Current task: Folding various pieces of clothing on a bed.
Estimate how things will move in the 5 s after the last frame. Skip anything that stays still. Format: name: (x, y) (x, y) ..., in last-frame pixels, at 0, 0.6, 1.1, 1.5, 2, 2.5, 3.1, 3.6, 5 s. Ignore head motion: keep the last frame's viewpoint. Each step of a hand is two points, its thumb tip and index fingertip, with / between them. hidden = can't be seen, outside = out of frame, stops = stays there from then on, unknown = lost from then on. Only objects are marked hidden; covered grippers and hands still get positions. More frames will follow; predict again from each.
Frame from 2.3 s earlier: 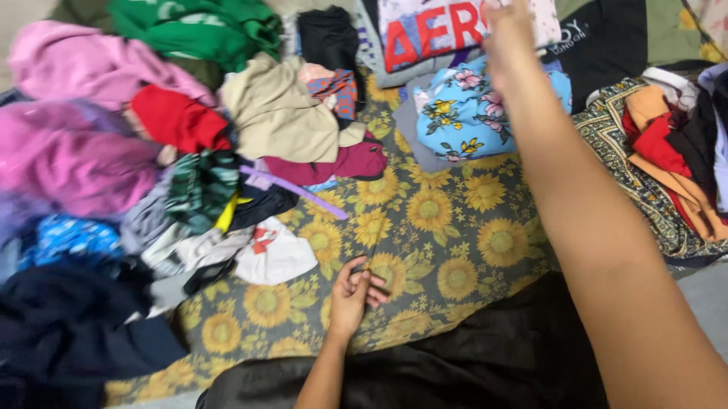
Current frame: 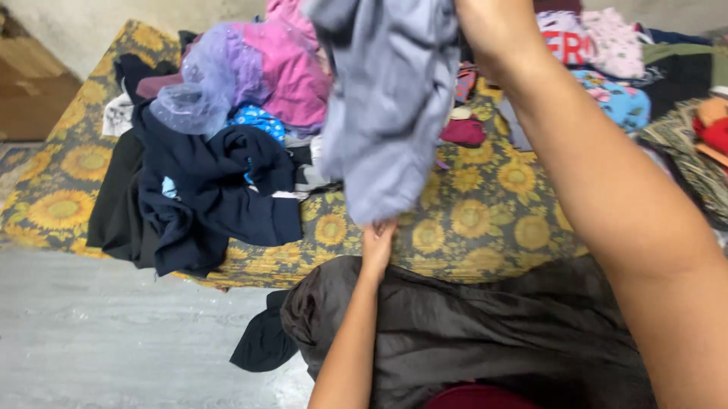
lavender-gray leggings: hidden (538, 191) (543, 201) (538, 194) (552, 210) (534, 184) (492, 173) (447, 125) (517, 109)
left hand: (392, 219)/(385, 209) (476, 246)/(477, 232) (419, 184)/(420, 185) (483, 241)/(451, 214) (484, 235)/(475, 227) (447, 155)/(449, 142) (473, 63)/(456, 50) (289, 17)/(283, 16) (301, 17)/outside

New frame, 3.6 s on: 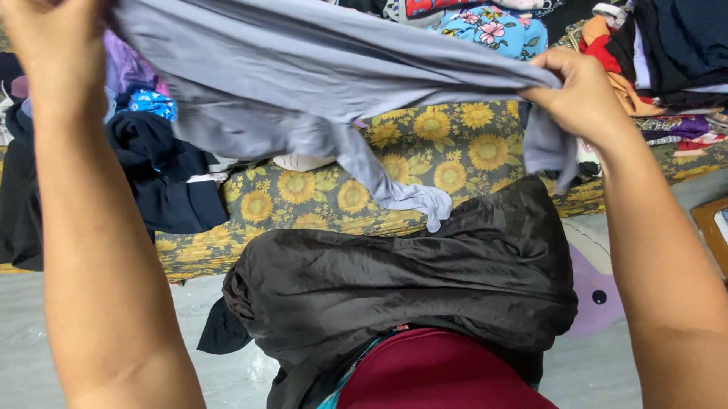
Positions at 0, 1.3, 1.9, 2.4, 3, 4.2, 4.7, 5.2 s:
lavender-gray leggings: (318, 80) (396, 52) (352, 153) (353, 160) (360, 171) (362, 155) (380, 171) (385, 175)
left hand: outside outside (264, 220)/(266, 215) (272, 199)/(267, 196) (290, 163)/(290, 156) (224, 175)/(222, 171) (252, 205)/(239, 197) (249, 204)/(244, 185)
right hand: (523, 95)/(523, 84) (579, 45)/(572, 48) (513, 154)/(500, 150) (512, 158)/(499, 155) (345, 156)/(329, 139) (524, 77)/(508, 70) (516, 150)/(521, 143) (524, 141)/(529, 137)

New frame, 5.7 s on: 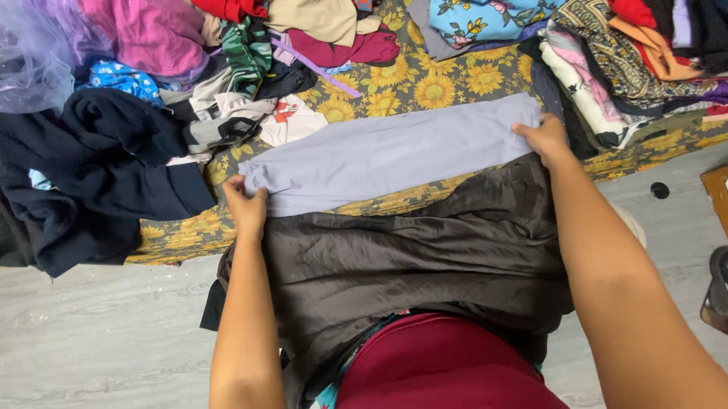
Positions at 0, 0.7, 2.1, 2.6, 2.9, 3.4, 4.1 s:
lavender-gray leggings: (389, 153) (385, 150) (394, 146) (346, 158) (342, 164) (343, 177) (448, 127)
left hand: (263, 188)/(243, 176) (258, 178)/(248, 176) (300, 176)/(286, 157) (290, 169)/(297, 157) (320, 181)/(293, 157) (337, 162)/(324, 99) (389, 94)/(380, 19)
right hand: (515, 126)/(534, 116) (511, 87)/(510, 78) (484, 106)/(486, 103) (323, 167)/(320, 159) (333, 197)/(317, 168) (344, 164)/(311, 117) (446, 111)/(456, 88)

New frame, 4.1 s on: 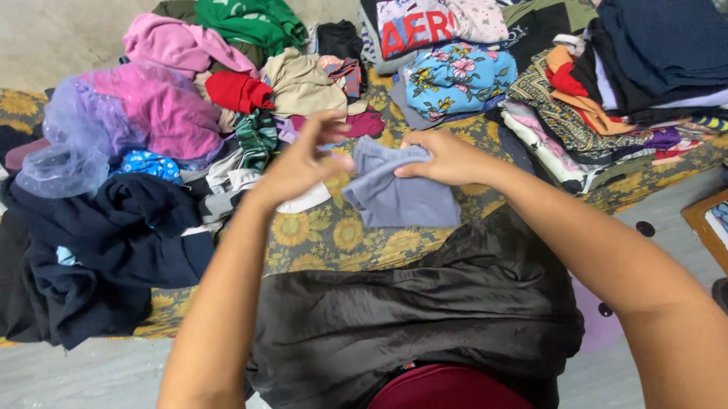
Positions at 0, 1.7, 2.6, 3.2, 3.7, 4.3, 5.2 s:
lavender-gray leggings: (400, 187) hidden (455, 7) stops
beige shirt: (303, 84) (303, 84) (303, 84) (303, 84) (303, 84) (305, 91) (269, 116)
left hand: (352, 166)/(342, 115) (356, 204)/(358, 203) (357, 213)/(360, 207) (301, 236)/(302, 230) (303, 228)/(307, 223) (302, 232)/(304, 226) (299, 233)/(301, 227)

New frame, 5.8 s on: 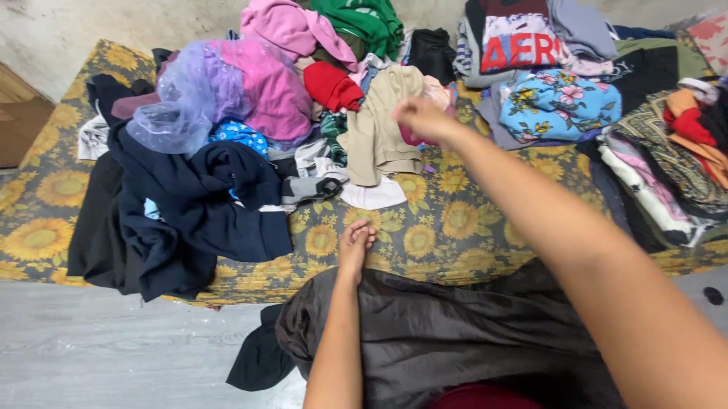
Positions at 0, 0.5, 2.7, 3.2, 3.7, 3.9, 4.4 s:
beige shirt: (381, 127) (381, 114) (459, 64) (494, 104) (546, 161) (514, 187) (454, 265)
left hand: (366, 229)/(366, 222) (372, 224)/(373, 217) (367, 225)/(366, 215) (372, 226)/(371, 215) (451, 196)/(426, 150) (440, 164)/(432, 130) (369, 74)/(378, 64)
right hand: (392, 115)/(395, 115) (353, 156)/(369, 108) outside/(528, 5) unknown

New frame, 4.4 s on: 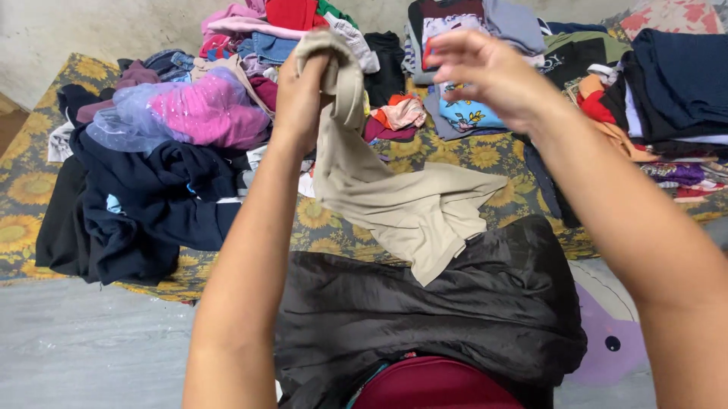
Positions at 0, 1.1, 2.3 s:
beige shirt: (387, 187) (378, 165) (295, 202)
left hand: (324, 54)/(332, 45) (90, 25)/(115, 14) (109, 81)/(126, 69)
right hand: (442, 75)/(433, 47) (494, 121)/(490, 107) (403, 269)/(395, 252)

